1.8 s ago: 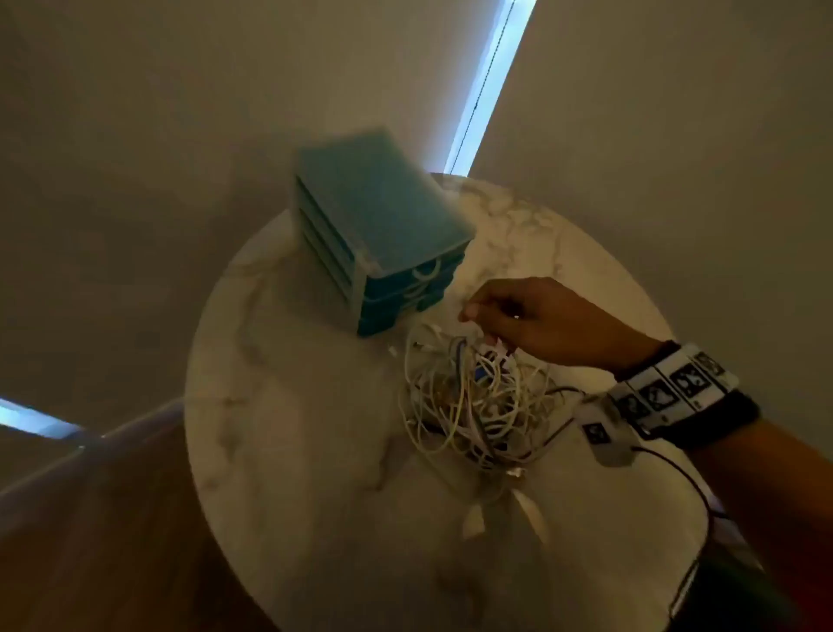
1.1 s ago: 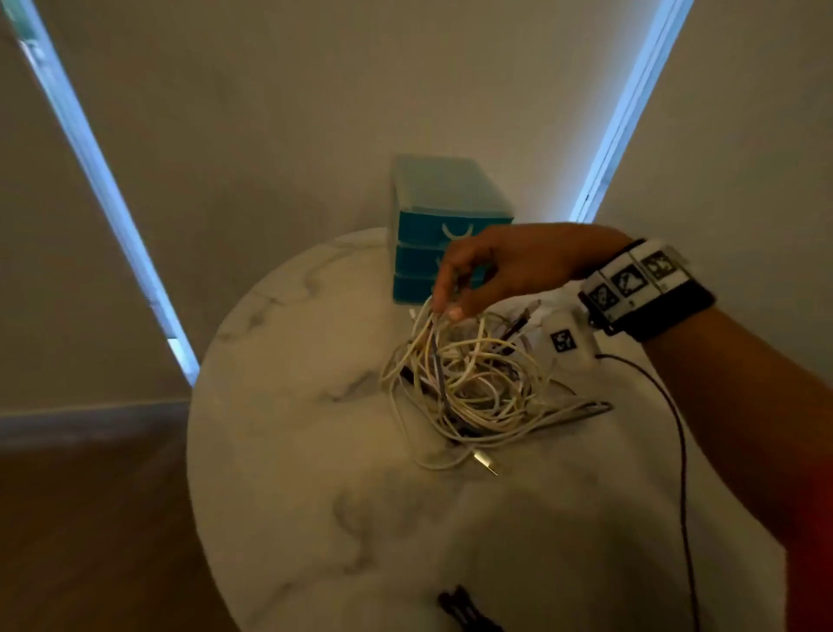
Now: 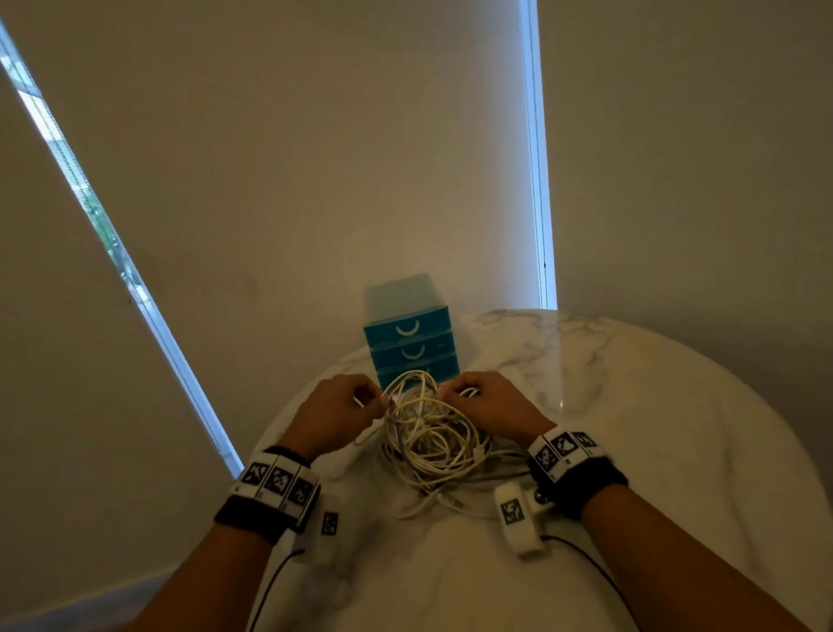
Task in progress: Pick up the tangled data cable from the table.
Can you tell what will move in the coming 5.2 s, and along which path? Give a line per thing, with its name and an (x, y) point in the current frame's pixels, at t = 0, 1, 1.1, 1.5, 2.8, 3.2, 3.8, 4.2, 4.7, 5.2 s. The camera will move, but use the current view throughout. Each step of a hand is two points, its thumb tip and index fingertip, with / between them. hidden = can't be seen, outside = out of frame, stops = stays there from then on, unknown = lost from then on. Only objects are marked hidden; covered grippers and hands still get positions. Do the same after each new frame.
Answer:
tangled white data cable bundle: (433, 437) (419, 452) (420, 448) (437, 441) (435, 439) (433, 440) (428, 432) (421, 432) (426, 442) (426, 432)
left hand: (388, 399)/(382, 407) (358, 199)/(364, 205) (376, 222)/(383, 227) (433, 285)/(440, 280) (446, 313)/(446, 322) (413, 280)/(412, 291) (425, 346)/(425, 340) (369, 311)/(363, 319) (455, 279)/(449, 287) (392, 322)/(390, 327)
right hand: (437, 393)/(441, 400) (415, 368)/(420, 356) (422, 352)/(429, 342) (461, 345)/(468, 345) (439, 372)/(445, 362) (432, 360)/(437, 369) (577, 316)/(567, 308) (572, 280)/(566, 302) (440, 344)/(425, 349) (435, 354)/(429, 338)

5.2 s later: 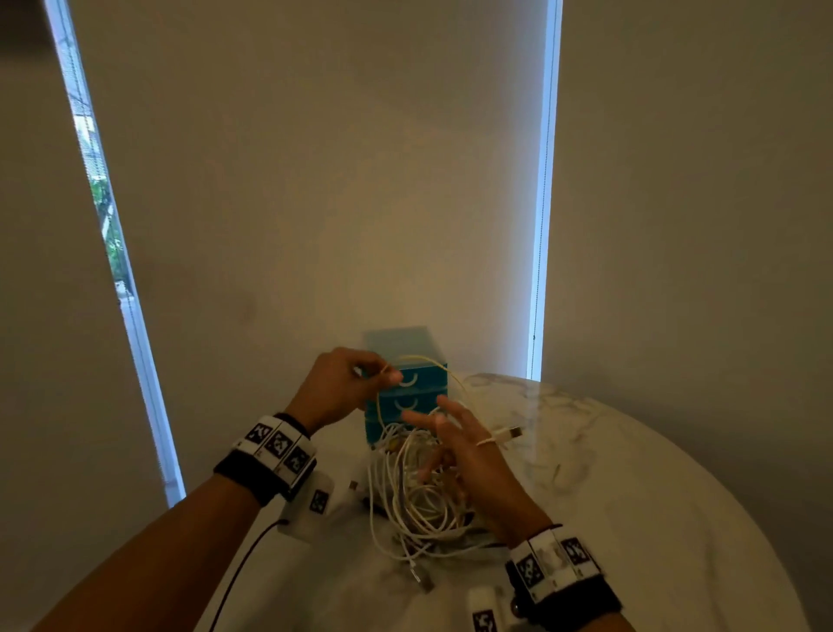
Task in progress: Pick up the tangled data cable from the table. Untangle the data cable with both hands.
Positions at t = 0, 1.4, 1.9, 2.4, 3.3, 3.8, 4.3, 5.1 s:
tangled white data cable bundle: (419, 493) (432, 498) (426, 494) (416, 494) (392, 502) (411, 500) (426, 489) (434, 482)
left hand: (400, 373)/(396, 377) (432, 422)/(428, 394) (384, 332)/(389, 358) (66, 302)/(87, 313) (312, 388)/(324, 410) (389, 399)/(368, 438) (416, 379)/(393, 412) (436, 378)/(448, 376)
right hand: (441, 413)/(435, 395) (473, 390)/(453, 382) (507, 373)/(467, 384) (512, 235)/(491, 276) (355, 398)/(366, 398) (419, 433)/(407, 423) (462, 438)/(461, 428) (438, 425)/(448, 404)

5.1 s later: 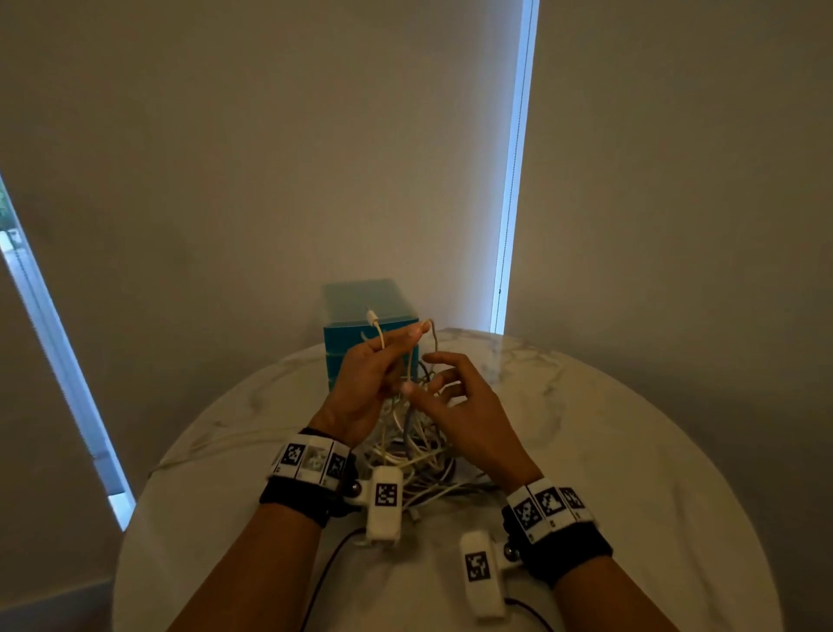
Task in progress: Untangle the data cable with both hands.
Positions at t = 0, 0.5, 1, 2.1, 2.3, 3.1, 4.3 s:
tangled white data cable bundle: (413, 443) (407, 441) (427, 447) (409, 430) (406, 433) (439, 428) (424, 420)
left hand: (412, 331)/(425, 329) (394, 338)/(407, 330) (450, 388)/(450, 376) (412, 347)/(412, 341) (413, 347)/(413, 341) (454, 390)/(450, 375) (422, 374)/(420, 365)
right hand: (415, 383)/(426, 360) (432, 383)/(432, 371) (498, 332)/(496, 321) (416, 385)/(412, 386) (411, 392)/(409, 388) (490, 335)/(485, 325) (464, 353)/(461, 353)

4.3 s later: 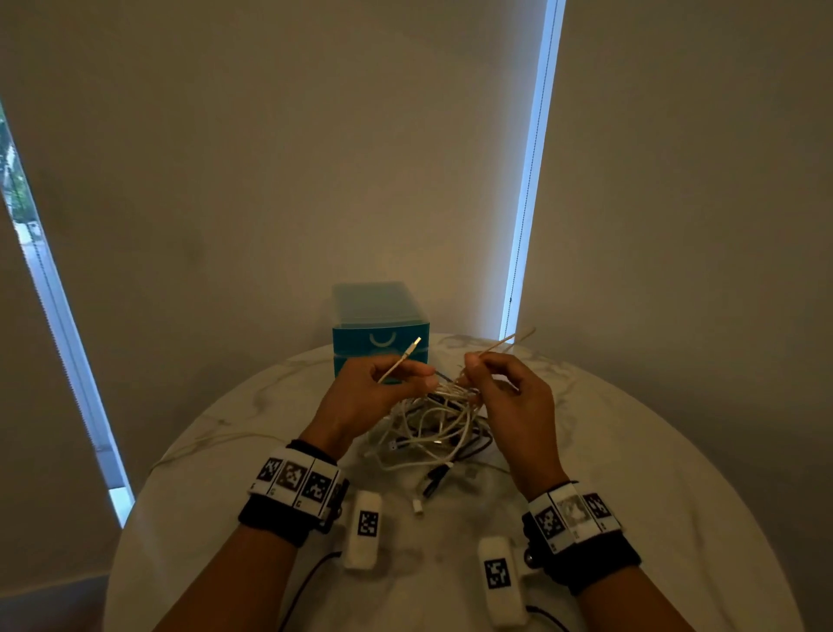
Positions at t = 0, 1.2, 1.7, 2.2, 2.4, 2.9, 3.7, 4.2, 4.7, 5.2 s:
tangled white data cable bundle: (432, 427) (437, 423) (433, 426) (438, 439) (437, 436) (419, 451) (423, 454) (432, 448) (428, 452) (435, 453)
left hand: (433, 381)/(430, 371) (441, 433)/(429, 394) (446, 407)/(439, 386) (435, 441)/(439, 423) (425, 437)/(430, 395) (423, 372)/(431, 380) (431, 357)/(449, 359) (426, 369)/(425, 342) (395, 345)/(396, 340) (418, 379)/(447, 389)
right hand: (476, 360)/(473, 360) (477, 369)/(478, 377) (471, 370)/(474, 373) (498, 362)/(497, 365) (515, 360)/(501, 358) (441, 383)/(439, 389) (449, 361)/(433, 376) (500, 341)/(479, 350) (524, 344)/(524, 363) (493, 358)/(467, 376)

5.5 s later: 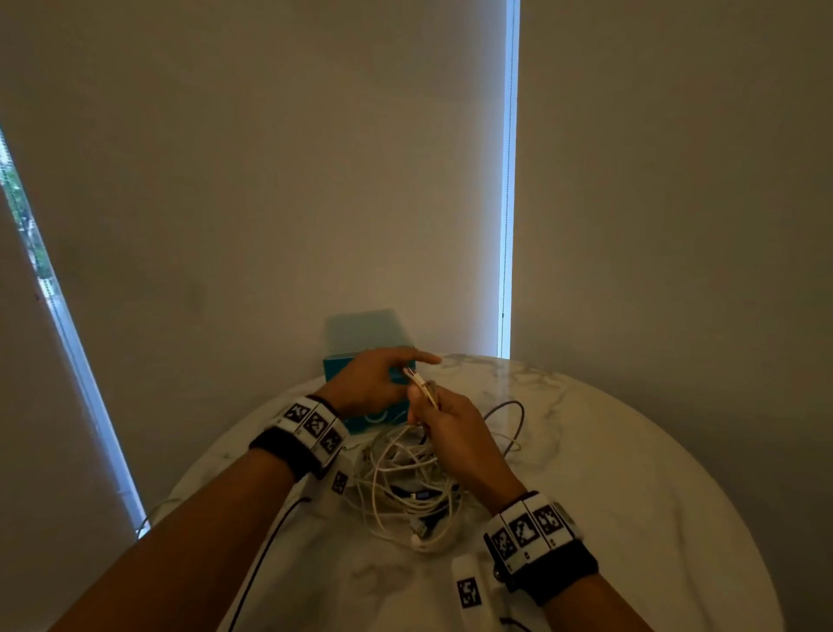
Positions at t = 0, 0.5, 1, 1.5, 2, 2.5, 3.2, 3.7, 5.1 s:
tangled white data cable bundle: (410, 480) (416, 462) (422, 464) (428, 463) (431, 464) (429, 460) (428, 461) (430, 452) (433, 453)
left hand: (425, 389)/(438, 365) (462, 366)/(476, 351) (424, 384)/(433, 384) (437, 391)/(445, 410) (454, 378)/(450, 367) (431, 380)/(432, 380) (433, 391)/(431, 389) (422, 389)/(429, 389) (402, 292)/(412, 290)
right hand: (417, 383)/(415, 420) (440, 374)/(438, 375) (497, 365)/(486, 353) (495, 352)/(483, 334) (496, 351)/(484, 331) (453, 380)/(453, 380) (457, 390)/(461, 384) (485, 391)/(484, 392) (450, 393)/(455, 380)

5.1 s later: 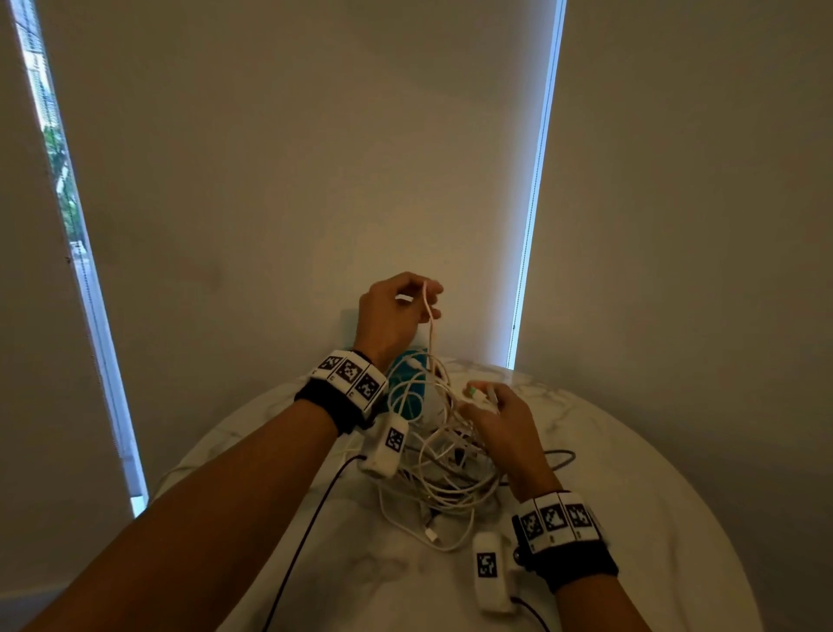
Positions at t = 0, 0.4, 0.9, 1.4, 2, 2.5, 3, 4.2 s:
tangled white data cable bundle: (440, 453) (438, 447) (437, 440) (440, 442) (421, 448) (394, 440) (378, 446) (418, 450)
left hand: (426, 294)/(435, 292) (470, 331)/(472, 297) (416, 397)/(440, 362) (449, 321)/(442, 333) (422, 321)/(416, 332) (100, 330)/(89, 322) (364, 318)/(381, 390) (438, 357)/(449, 409)
right hand: (461, 396)/(467, 385) (462, 346)/(454, 351) (484, 308)/(467, 311) (476, 316)/(463, 314) (481, 325)/(473, 347) (426, 279)/(424, 268) (430, 243)/(399, 273) (464, 358)/(427, 381)

